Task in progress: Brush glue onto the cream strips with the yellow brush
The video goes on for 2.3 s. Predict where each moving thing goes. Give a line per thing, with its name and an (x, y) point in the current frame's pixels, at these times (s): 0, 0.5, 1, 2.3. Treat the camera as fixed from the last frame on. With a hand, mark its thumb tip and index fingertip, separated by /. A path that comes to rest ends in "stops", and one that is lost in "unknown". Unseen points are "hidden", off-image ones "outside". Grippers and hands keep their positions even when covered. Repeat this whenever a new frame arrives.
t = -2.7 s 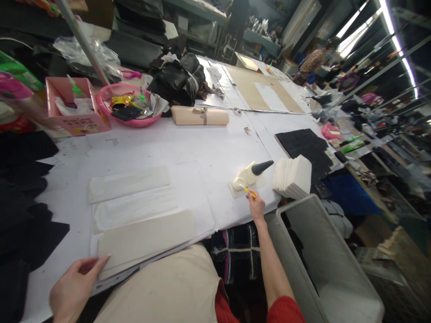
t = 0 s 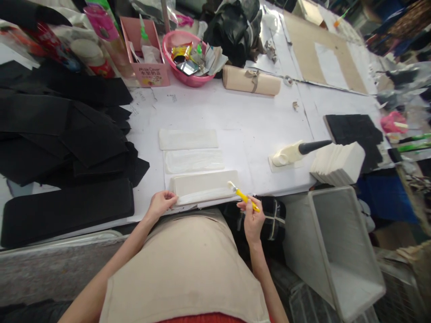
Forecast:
yellow glue brush: (243, 196) (193, 186) (196, 187) (248, 189)
right hand: (249, 201)/(246, 197) (200, 186)/(197, 184) (205, 189)/(202, 187) (252, 194)/(250, 190)

